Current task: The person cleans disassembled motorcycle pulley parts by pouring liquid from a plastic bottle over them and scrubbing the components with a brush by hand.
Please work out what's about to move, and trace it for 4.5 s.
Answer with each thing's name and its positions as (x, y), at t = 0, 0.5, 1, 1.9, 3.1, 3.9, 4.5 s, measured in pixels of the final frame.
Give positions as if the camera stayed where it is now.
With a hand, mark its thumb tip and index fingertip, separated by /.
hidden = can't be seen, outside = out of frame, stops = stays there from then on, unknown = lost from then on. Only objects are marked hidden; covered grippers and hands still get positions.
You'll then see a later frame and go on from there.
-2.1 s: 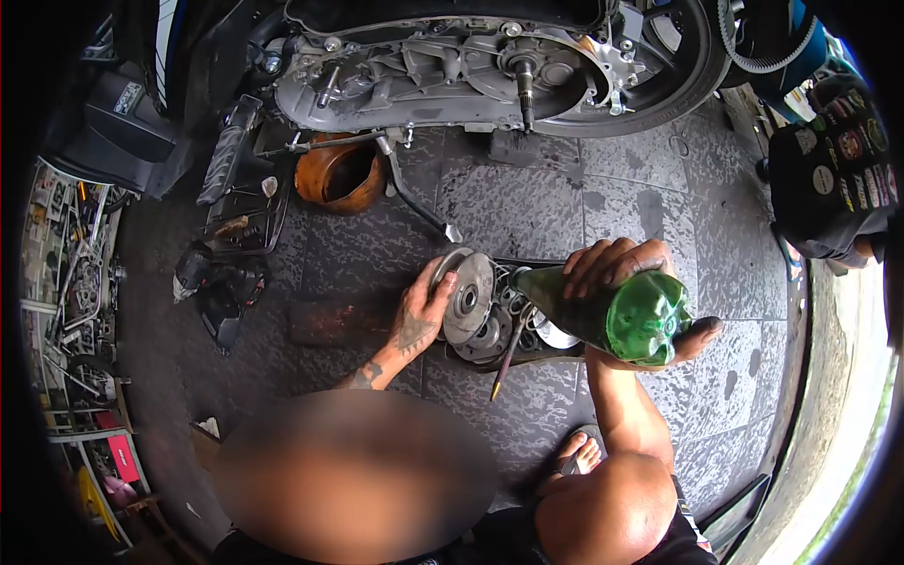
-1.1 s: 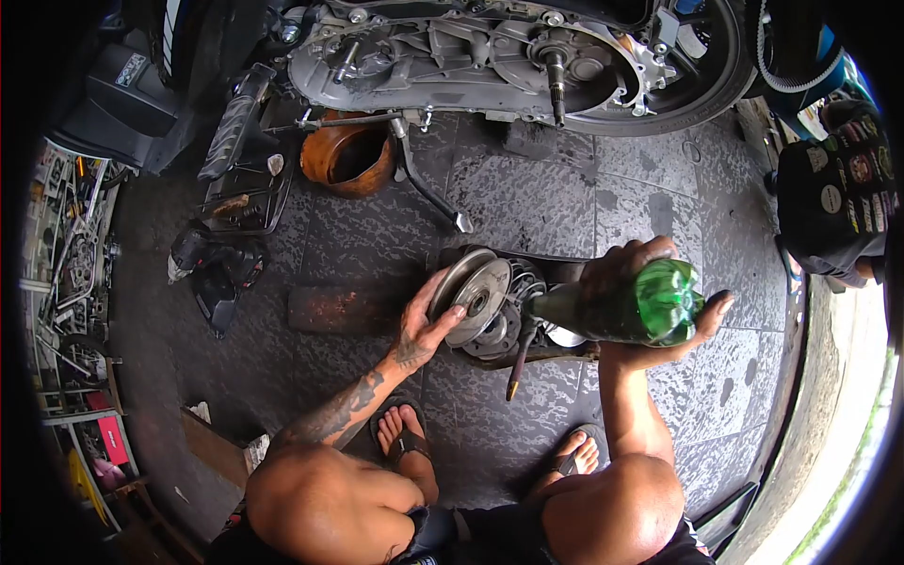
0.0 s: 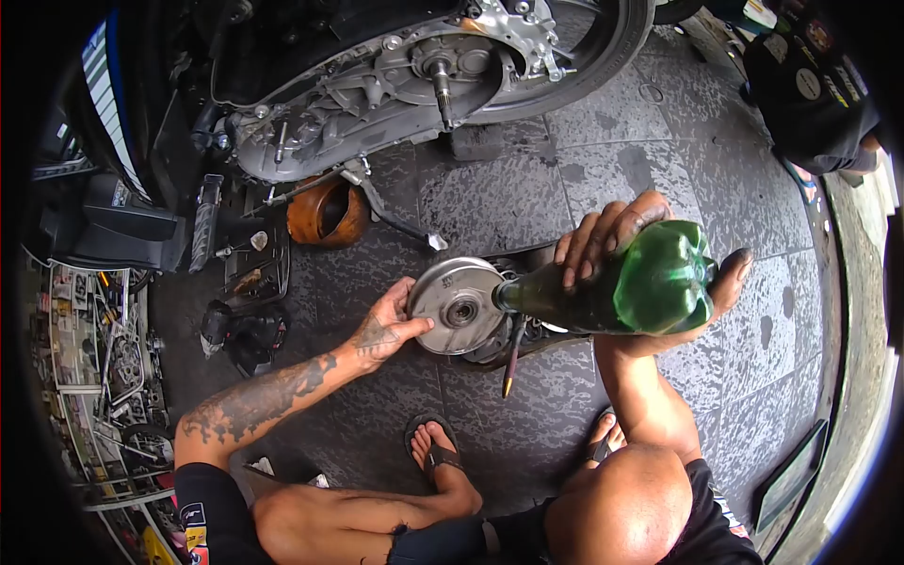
green plastic bottle: (619, 287) (581, 320) (580, 319) (528, 337) (550, 353) (538, 353) (569, 322)
metal pulley assembly with hub: (458, 307) (469, 299) (472, 296) (475, 298) (480, 300) (480, 300) (467, 314)
left hand: (435, 322)/(433, 293) (452, 315)/(450, 288) (462, 289)/(461, 281) (439, 274)/(452, 276) (467, 297)/(465, 291) (486, 306)/(477, 290) (466, 278)/(453, 289)
right hand: (756, 259)/(627, 239) (742, 307)/(582, 286) (726, 344)/(585, 280) (688, 324)/(524, 311) (701, 330)/(546, 338) (657, 323)/(515, 326) (688, 301)/(544, 288)

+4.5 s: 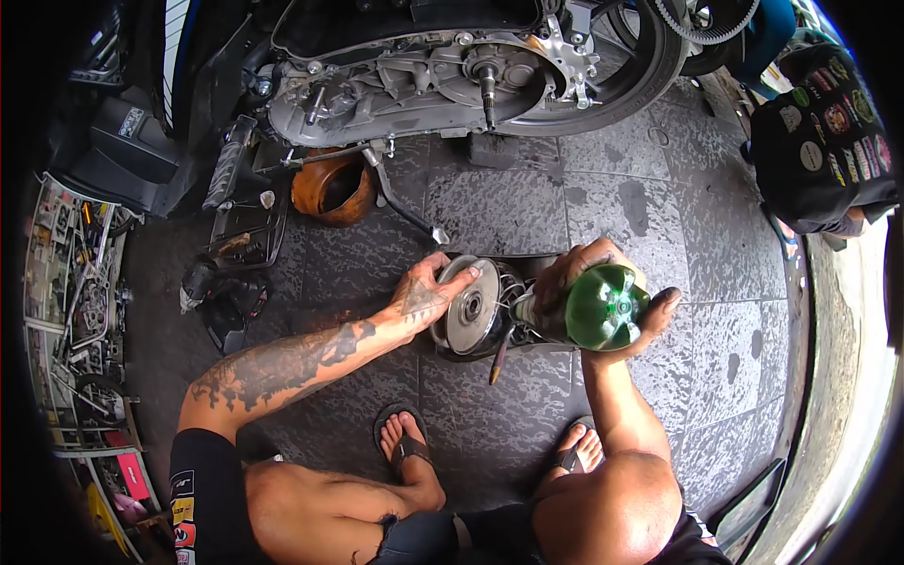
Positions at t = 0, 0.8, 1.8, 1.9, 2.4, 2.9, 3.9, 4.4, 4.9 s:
green plastic bottle: (588, 308) (550, 300) (561, 274) (573, 281) (589, 262) (615, 278) (608, 284) (562, 284) (595, 302)
metal pulley assembly with hub: (469, 304) (452, 282) (437, 276) (439, 282) (452, 298) (472, 304) (458, 291) (428, 271) (428, 271)
left hand: (475, 269)/(457, 279) (461, 243)/(450, 251) (438, 235)/(430, 248) (446, 242)/(436, 253) (455, 259)/(446, 271) (465, 275)/(457, 280) (498, 291)/(491, 251) (549, 298)/(534, 256) (546, 307)/(558, 277)
right hand: (690, 297)/(565, 279) (629, 269)/(526, 277) (658, 256)/(562, 247) (666, 257)/(572, 253) (685, 252)/(610, 226) (710, 300)/(664, 254) (703, 302)/(665, 254) (632, 296)/(597, 276) (643, 307)/(645, 295)

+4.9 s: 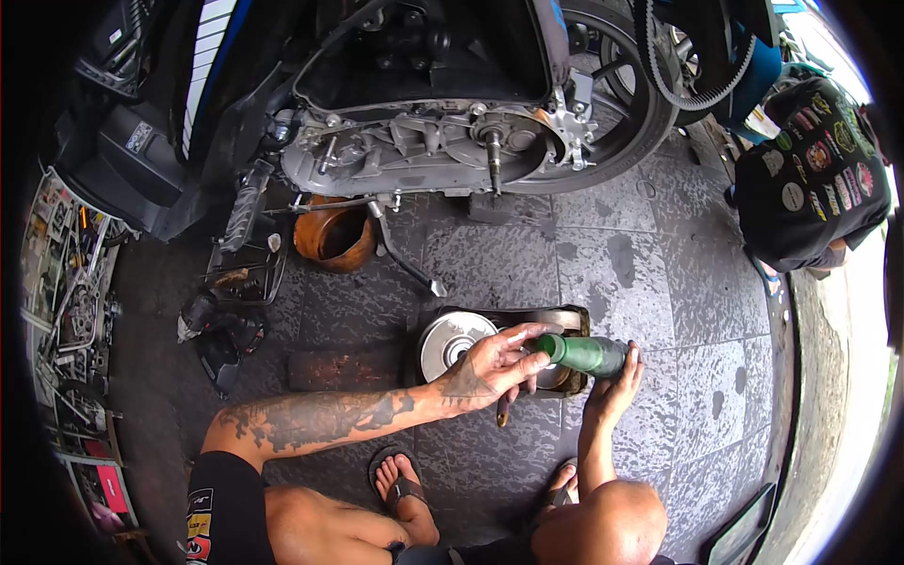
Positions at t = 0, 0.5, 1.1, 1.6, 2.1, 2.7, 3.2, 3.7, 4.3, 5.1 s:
green plastic bottle: (586, 355) (607, 361) (583, 340) (594, 344) (593, 350) (595, 342) (595, 339) (592, 344) (583, 350) (591, 349)
metal pulley assembly with hub: (456, 347) (456, 347) (461, 352) (472, 346) (480, 338) (473, 338) stops
left hand: (544, 362)/(554, 335) (523, 360)/(542, 343) (442, 342)/(432, 319) (459, 348)/(454, 328) (471, 338)/(463, 316) (466, 335)/(459, 314) (464, 334)/(456, 314) (464, 340)/(460, 316) (460, 332)/(457, 307) (457, 331)/(453, 305)
right hand: (630, 357)/(632, 345) (677, 367)/(670, 327) (559, 349)/(595, 315) (562, 364)/(614, 316) (557, 377)/(613, 319) (559, 375)/(617, 307) (566, 359)/(616, 308) (562, 365)/(612, 310) (557, 378)/(606, 309) (557, 377)/(612, 312)

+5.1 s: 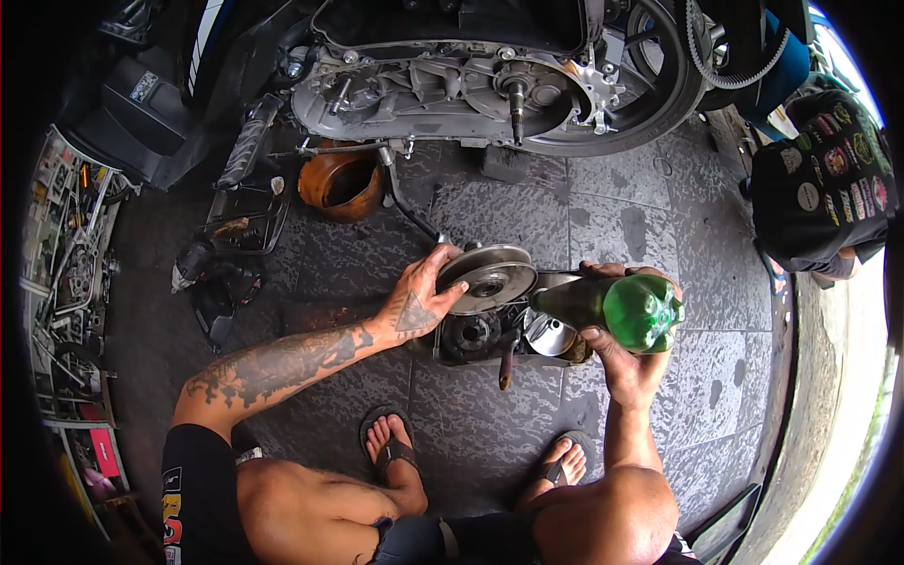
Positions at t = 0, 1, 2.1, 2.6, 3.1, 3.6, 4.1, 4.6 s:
green plastic bottle: (613, 308) (635, 312) (638, 291) (637, 319) (630, 307) (659, 297) (686, 278) (686, 261)
metal pulley assembly with hub: (487, 280) (481, 306) (489, 311) (487, 311) (494, 312) (490, 312) (496, 319) (497, 320)
left hand: (465, 283)/(463, 256) (470, 289)/(462, 275) (460, 318)/(483, 311) (459, 316)/(481, 309) (462, 315)/(488, 310) (460, 316)/(486, 313) (460, 321)/(481, 319) (461, 323)/(481, 322)
right hand: (575, 335)/(636, 272) (594, 357)/(667, 263) (635, 296)/(649, 258) (702, 343)/(678, 308) (669, 302)/(671, 286) (685, 294)/(694, 265) (676, 295)/(692, 236) (669, 269)/(684, 228)

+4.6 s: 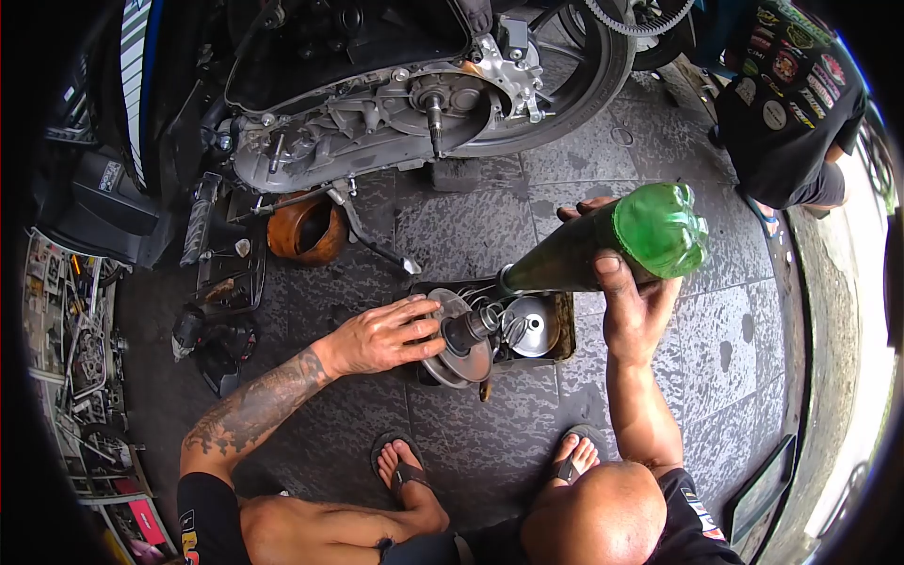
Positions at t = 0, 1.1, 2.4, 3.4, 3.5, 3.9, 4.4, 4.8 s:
green plastic bottle: (614, 243) (623, 245) (593, 276) (580, 276) (587, 271) (610, 270) (562, 265) (590, 262)
metal pulley assembly with hub: (458, 336) (451, 331) (455, 326) (416, 285) (415, 286) (423, 299) (407, 289) (439, 312)
left hand: (424, 346)/(441, 342) (420, 336)/(441, 318) (440, 291)/(430, 291) (407, 258)/(393, 258) (405, 258)/(391, 258) (405, 270)/(398, 271) (392, 258)/(387, 261) (427, 273)/(425, 281)
right hand: (592, 257)/(607, 205) (583, 275)/(612, 204) (552, 332)/(607, 201) (530, 322)/(595, 223) (537, 317)/(598, 218) (599, 281)/(616, 237) (505, 309)/(573, 211) (538, 321)/(629, 192)

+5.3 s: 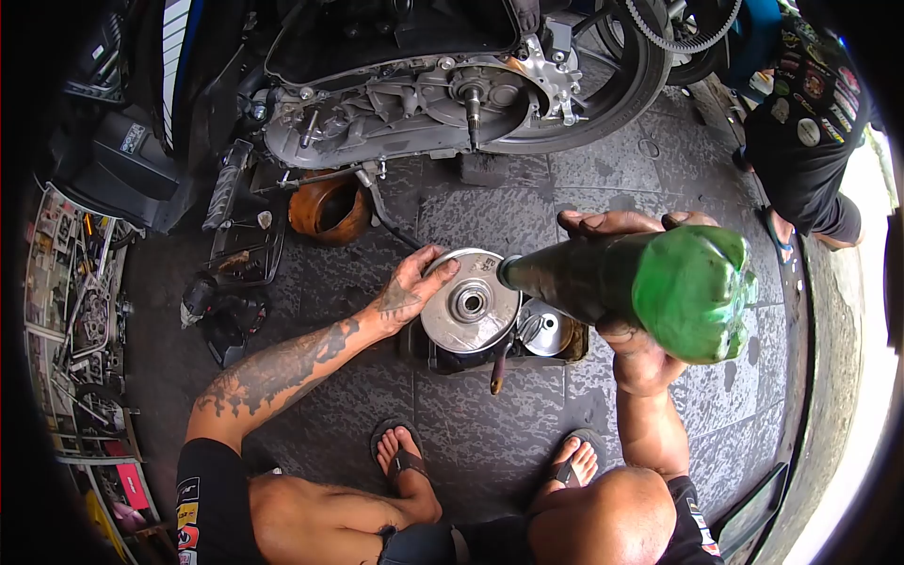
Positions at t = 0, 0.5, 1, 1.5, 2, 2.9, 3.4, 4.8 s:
green plastic bottle: (643, 287) (630, 292) (616, 274) (612, 290) (614, 319) (634, 297) (658, 266) (629, 304)
metal pulley assembly with hub: (470, 299) (469, 301) (470, 302) (471, 297) (470, 299) (480, 294) (477, 308) (480, 324)
left hand: (458, 263)/(460, 267) (457, 262)/(458, 266) (457, 263)/(459, 264) (466, 262)/(467, 262) (477, 266)/(465, 267) (481, 296)/(467, 266) (463, 328)/(472, 299) (453, 347)/(479, 323)
right hand: (562, 358)/(646, 210) (558, 376)/(656, 205) (563, 339)/(645, 196) (559, 360)/(636, 209) (555, 371)/(626, 264) (625, 327)/(665, 240) (641, 301)/(662, 213) (570, 352)/(629, 270)

